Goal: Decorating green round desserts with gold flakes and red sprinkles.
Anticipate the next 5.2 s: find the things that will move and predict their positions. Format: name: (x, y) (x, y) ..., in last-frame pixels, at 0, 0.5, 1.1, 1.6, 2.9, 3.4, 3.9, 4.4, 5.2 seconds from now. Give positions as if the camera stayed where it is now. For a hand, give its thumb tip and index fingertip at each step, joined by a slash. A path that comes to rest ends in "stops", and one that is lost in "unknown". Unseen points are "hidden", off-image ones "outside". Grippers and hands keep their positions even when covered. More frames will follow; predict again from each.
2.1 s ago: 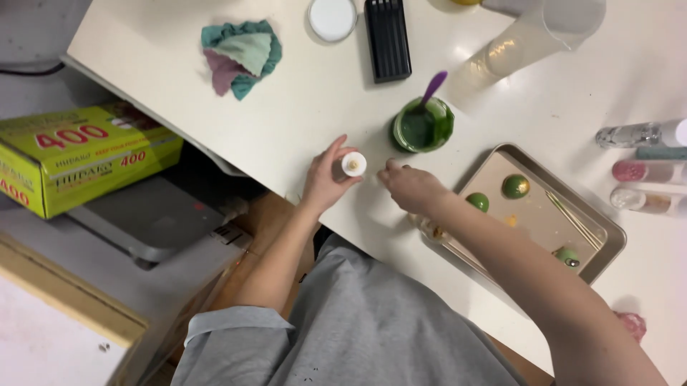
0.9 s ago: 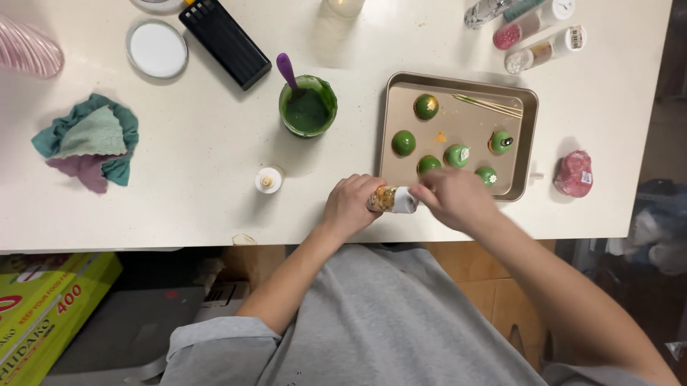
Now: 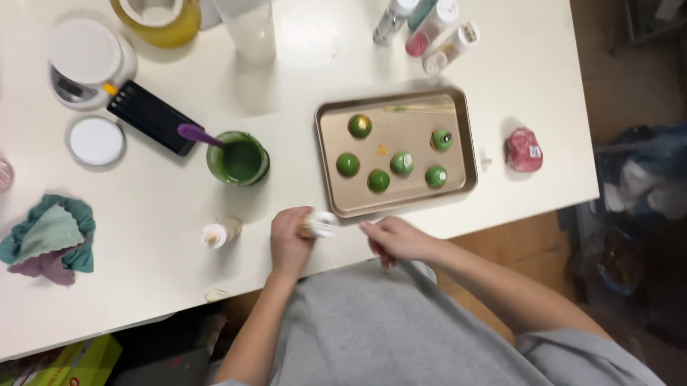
gold flake jar with white cap: (318, 225) (300, 200) stops
clear tube of white sprinkles: (451, 48) (451, 48) (466, 148) (461, 152) (494, 38) (501, 34) stops
clear tube of red sprinkles: (428, 31) (428, 31) (428, 31) (428, 31) (428, 31) (424, 40) (450, 180) (425, 212) (449, 189)
white cap of red sprinkle tube: (447, 10) (447, 10) (447, 10) (447, 10) (447, 10) (445, 19) (472, 164) (448, 202) (489, 182)
left hand: (315, 226)/(312, 211) (289, 236)/(275, 239) (512, 168)/(482, 115) (485, 208)/(454, 148) (392, 179)/(386, 177) (397, 177)/(399, 176) (470, 198)/(448, 149) (427, 227)/(430, 191) (448, 208)/(463, 160)
right hand: (362, 223)/(377, 248) (482, 52)/(499, 23) (485, 147)/(479, 129) (472, 157)/(475, 135) (489, 22)/outside (437, 35)/(451, 14) (468, 168)/(468, 155) (444, 210)/(445, 190) (504, 185)/(490, 180)

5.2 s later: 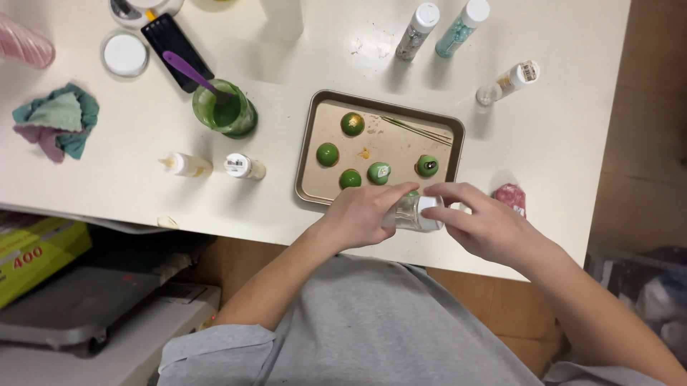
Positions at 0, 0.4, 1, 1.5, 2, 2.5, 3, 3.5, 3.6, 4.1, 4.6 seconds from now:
clear tube of red sprinkles: (404, 212) (409, 198) (413, 215) (420, 235) (418, 236) (421, 232) (410, 236) (375, 235) (365, 234) (314, 228) (311, 211)
white cap of red sprinkle tube: (429, 213) (478, 188) (442, 214) (446, 232) (443, 234) (455, 233) (465, 239) (426, 242) (414, 241) (353, 242) (333, 218)
left hand: (388, 227)/(415, 184) (399, 219)/(421, 178) (392, 203)/(411, 176) (395, 224)/(420, 193) (398, 226)/(423, 194) (393, 223)/(426, 191) (402, 238)/(419, 199) (414, 269)/(400, 218) (404, 269)/(392, 222) (352, 266)/(341, 219) (346, 242)/(330, 198)
right hand: (445, 223)/(427, 210) (473, 205)/(463, 176) (428, 238)/(431, 199) (428, 252)/(435, 211) (424, 256)/(432, 213) (431, 253)/(443, 210) (451, 263)/(458, 214) (426, 274)/(417, 219) (420, 272)/(404, 212) (374, 277)/(372, 209) (360, 227)/(356, 210)

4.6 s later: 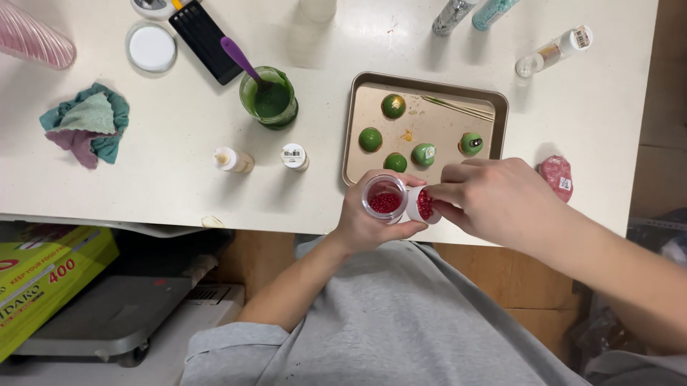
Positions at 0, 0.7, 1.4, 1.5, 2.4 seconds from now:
clear tube of red sprinkles: (384, 198) (374, 196) (370, 203) (362, 203) (373, 213)
white cap of red sprinkle tube: (423, 205) (409, 203) (404, 202) (406, 202) (399, 213)
left hand: (423, 229)/(404, 183) (410, 224)/(395, 183) (393, 227)/(382, 191) (385, 222)/(369, 188) (384, 229)/(362, 197)
right hand: (440, 211)/(432, 193) (422, 213)/(427, 202) (408, 215)/(407, 214) (407, 213)/(409, 213) (408, 227)/(410, 224)

